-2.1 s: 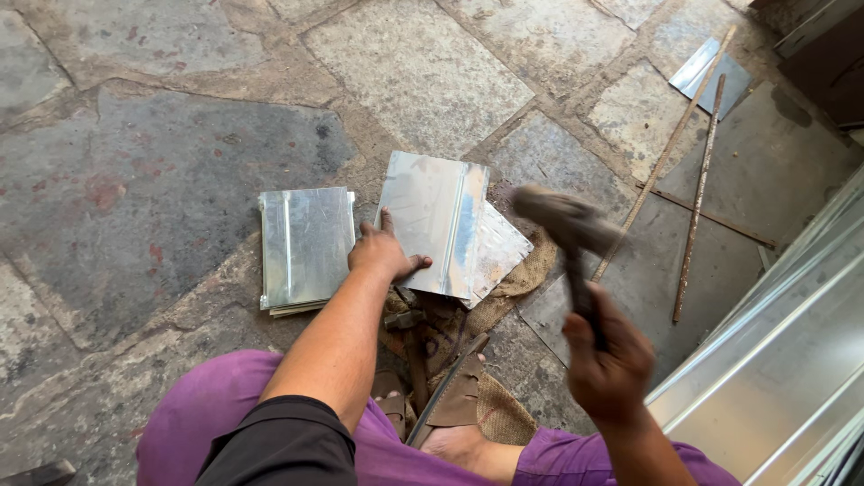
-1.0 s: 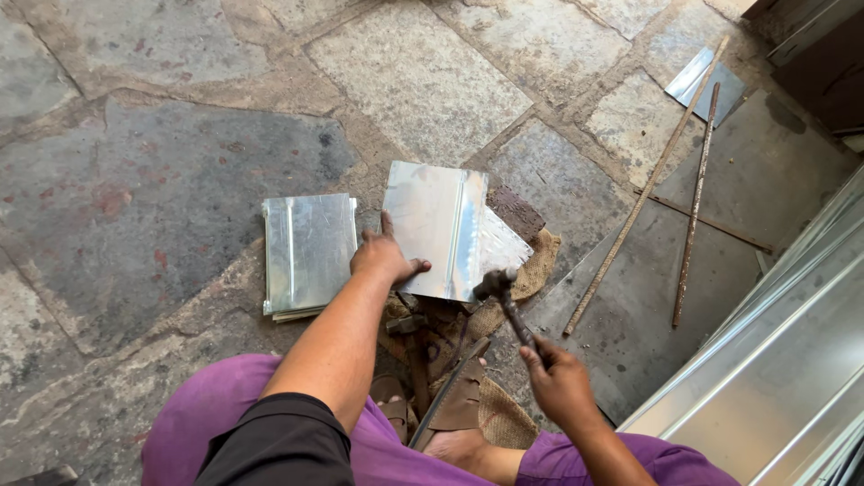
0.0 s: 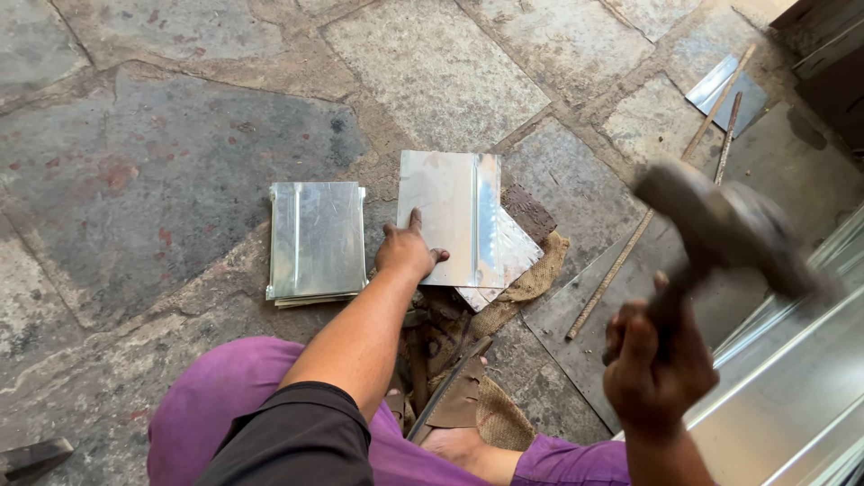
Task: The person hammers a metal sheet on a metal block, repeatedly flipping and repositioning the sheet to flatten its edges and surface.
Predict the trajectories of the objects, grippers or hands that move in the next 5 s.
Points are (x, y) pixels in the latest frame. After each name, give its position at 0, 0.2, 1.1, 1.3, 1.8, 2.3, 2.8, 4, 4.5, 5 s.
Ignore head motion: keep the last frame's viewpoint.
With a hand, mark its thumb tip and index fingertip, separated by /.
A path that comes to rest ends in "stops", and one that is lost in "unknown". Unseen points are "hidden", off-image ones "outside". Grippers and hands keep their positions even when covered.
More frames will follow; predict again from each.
ball-peen hammer: (691, 277) (538, 322) (551, 274) (536, 308) (539, 322) (590, 357) (578, 344) (563, 259) (538, 269) (529, 267)
ribbed metal sheet: (448, 219) (448, 218) (452, 220) (453, 220) (449, 224) (508, 207) (461, 247) (441, 227) (442, 234) (446, 233)
left hand: (450, 253)/(409, 204) (450, 253)/(409, 204) (451, 255)/(410, 204) (452, 257)/(407, 205) (431, 229)/(401, 215) (451, 194)/(452, 188) (427, 256)/(404, 267) (432, 232)/(368, 204) (433, 234)/(373, 201) (432, 236)/(377, 201)
right hand: (620, 325)/(628, 297) (531, 339)/(536, 316) (544, 328)/(551, 303) (531, 334)/(539, 306) (542, 359)/(541, 346) (578, 368)/(576, 371) (571, 371)/(566, 365) (564, 307)/(566, 291) (544, 309)/(542, 299) (546, 289)/(543, 278)

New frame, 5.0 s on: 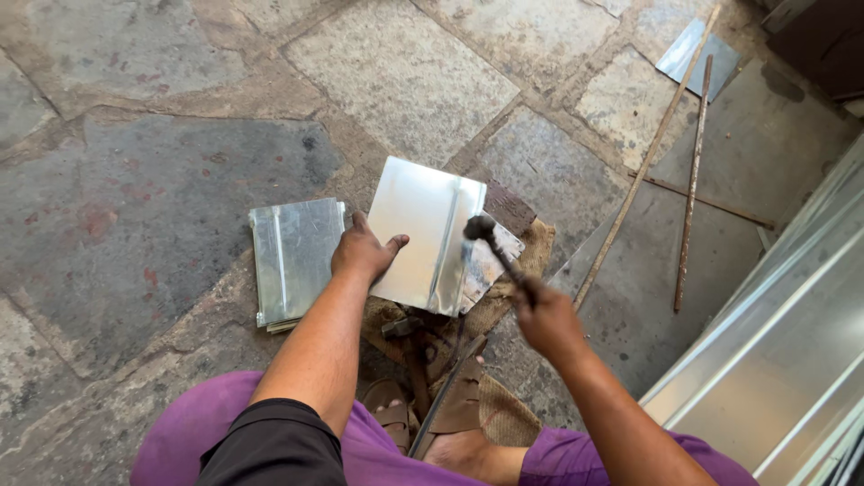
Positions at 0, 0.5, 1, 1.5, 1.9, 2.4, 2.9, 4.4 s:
ball-peen hammer: (502, 259) (537, 265) (568, 274) (685, 226) (524, 252) (513, 267) (633, 232) (565, 218)
left hand: (410, 239)/(354, 212) (410, 243)/(356, 214) (403, 244)/(355, 212) (405, 243)/(361, 209) (404, 248)/(368, 213) (399, 248)/(372, 211) (397, 247)/(374, 213) (415, 253)/(383, 201)
right hand: (520, 280)/(517, 269) (536, 283)/(536, 268) (539, 303)/(548, 276) (604, 286)/(620, 256) (533, 294)/(533, 281) (534, 289)/(537, 273) (596, 262)/(595, 246) (573, 270)/(581, 253)

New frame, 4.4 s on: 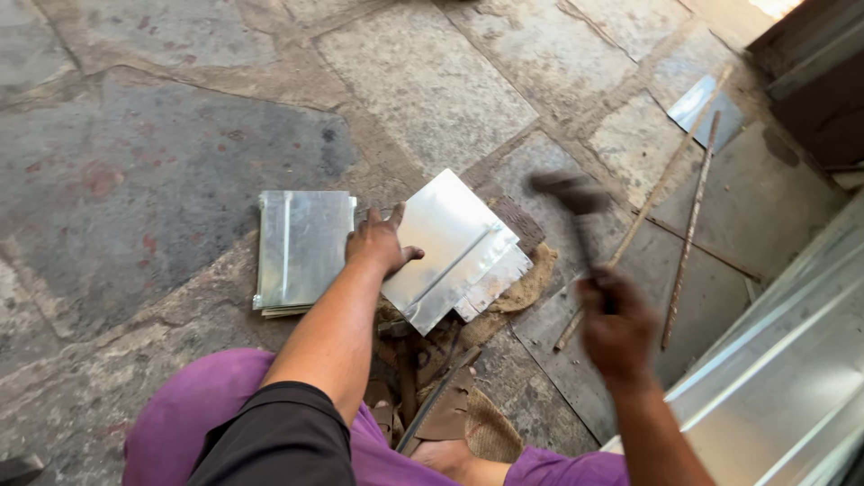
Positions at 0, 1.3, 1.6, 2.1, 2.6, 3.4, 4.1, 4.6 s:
ball-peen hammer: (583, 240) (647, 247) (563, 317) (713, 358) (653, 306) (517, 328) (610, 271) (518, 275)
right hand: (587, 291)/(595, 276) (607, 315)/(617, 292) (542, 340)/(551, 313) (617, 355)/(624, 327) (587, 343)/(590, 316) (526, 370)/(528, 359) (612, 340)/(614, 317) (526, 326)/(528, 311)

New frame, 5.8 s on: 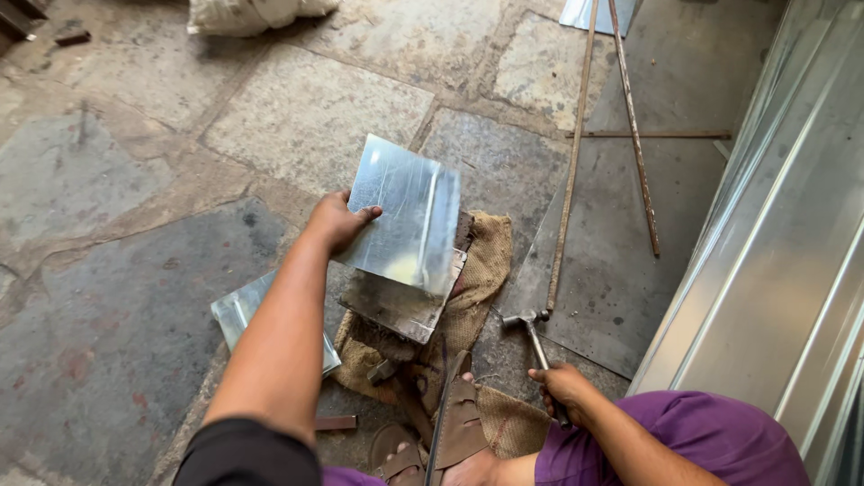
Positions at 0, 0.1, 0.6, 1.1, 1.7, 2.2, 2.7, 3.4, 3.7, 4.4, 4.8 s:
ball-peen hammer: (537, 350) (542, 345) (540, 203) (515, 215) (512, 211) (496, 226) (558, 285) (568, 271) (557, 253) (463, 256) (460, 253)
ribbed metal sheet: (400, 213) (408, 218) (419, 203) (412, 212) (411, 225) (406, 231) (411, 192) (405, 253) (402, 252) (406, 261) (412, 269)
left hand: (377, 211)/(363, 203) (379, 211)/(361, 203) (403, 188)/(367, 187) (396, 195)/(361, 189) (392, 206)/(354, 197) (387, 217)/(350, 211) (357, 198)/(348, 193) (344, 268)/(353, 261) (364, 273)/(353, 285) (381, 263)/(346, 272) (387, 268)/(346, 267)
right hand: (531, 370)/(538, 378) (536, 366)/(541, 373) (540, 260)/(539, 240) (528, 253)/(528, 232) (525, 255)/(523, 231) (516, 261)/(517, 239) (559, 319)/(563, 309) (573, 318)/(578, 301) (566, 311)/(571, 284) (493, 298)/(493, 272) (491, 288)/(490, 269)

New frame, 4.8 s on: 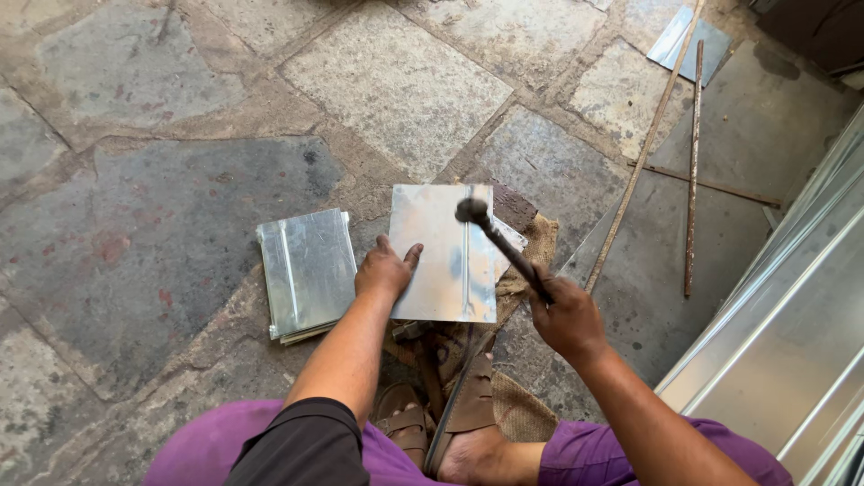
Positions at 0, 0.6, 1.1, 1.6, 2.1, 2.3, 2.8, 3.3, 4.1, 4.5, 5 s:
ball-peen hammer: (505, 247) (550, 215) (495, 227) (544, 252) (601, 344) (626, 360) (575, 356) (593, 368) (565, 381) (553, 377) (554, 376)
ribbed metal sheet: (443, 252) (438, 258) (436, 259) (436, 245) (418, 178) (361, 174) outside outside stops
ribbed metal sheet: (308, 271) (308, 271) (308, 271) (308, 271) (308, 271) (308, 271) (308, 271) (308, 271) (308, 271) (308, 271) (336, 252)
left hand: (423, 244)/(379, 233) (420, 254)/(374, 231) (420, 251)/(372, 229) (409, 230)/(390, 233) (393, 152)/(377, 146) (314, 139)/(307, 145) outside (142, 235)/(163, 244) (372, 299)/(378, 287) (382, 297)/(382, 297) (378, 306)/(382, 297)
right hand: (528, 289)/(531, 271) (542, 262)/(548, 237) (523, 257)/(522, 241) (545, 289)/(546, 284) (597, 365)/(604, 373) (581, 365)/(589, 374) (524, 349)/(531, 359) (524, 360)/(529, 372) (562, 409)/(565, 409) (547, 406)/(552, 406) (545, 401)/(550, 399)

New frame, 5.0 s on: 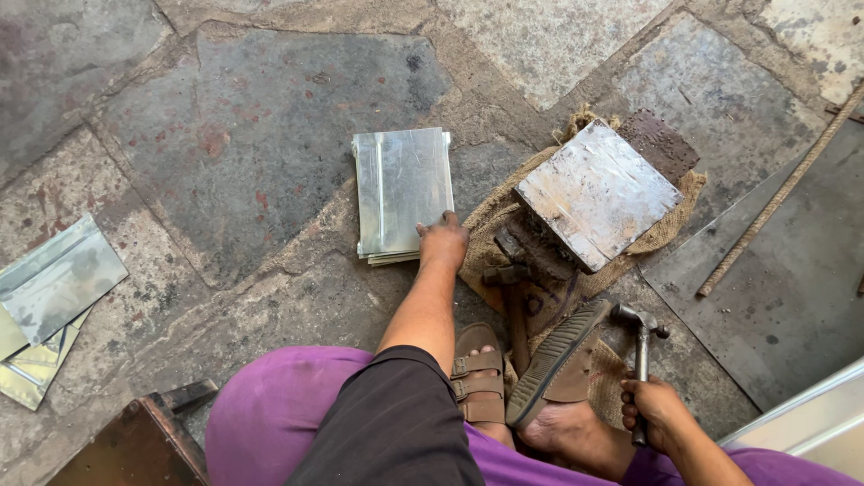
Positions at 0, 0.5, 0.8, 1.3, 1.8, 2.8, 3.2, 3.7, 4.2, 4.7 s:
ball-peen hammer: (641, 359) (641, 356) (638, 355) (628, 354) (625, 354) (849, 402) hidden hidden outside (779, 179)
ribbed metal sheet: (402, 190) (404, 194) (398, 193) (395, 190) (395, 190) (510, 302) (746, 254) (858, 183) (629, 155) (640, 170)
left hand: (451, 244)/(457, 234) (441, 250)/(442, 240) (425, 223)/(407, 214) (363, 214)/(340, 223) (367, 217)/(338, 232) (484, 210)/(471, 203) (680, 169)/(640, 129) (705, 134)/(690, 105) (630, 214)/(623, 207) (586, 157)/(548, 122)
right hand: (623, 383)/(629, 383) (626, 379)/(630, 381) (619, 381)/(624, 381) (608, 382)/(610, 376) (605, 381)/(607, 375) (800, 429)/(790, 436) unknown

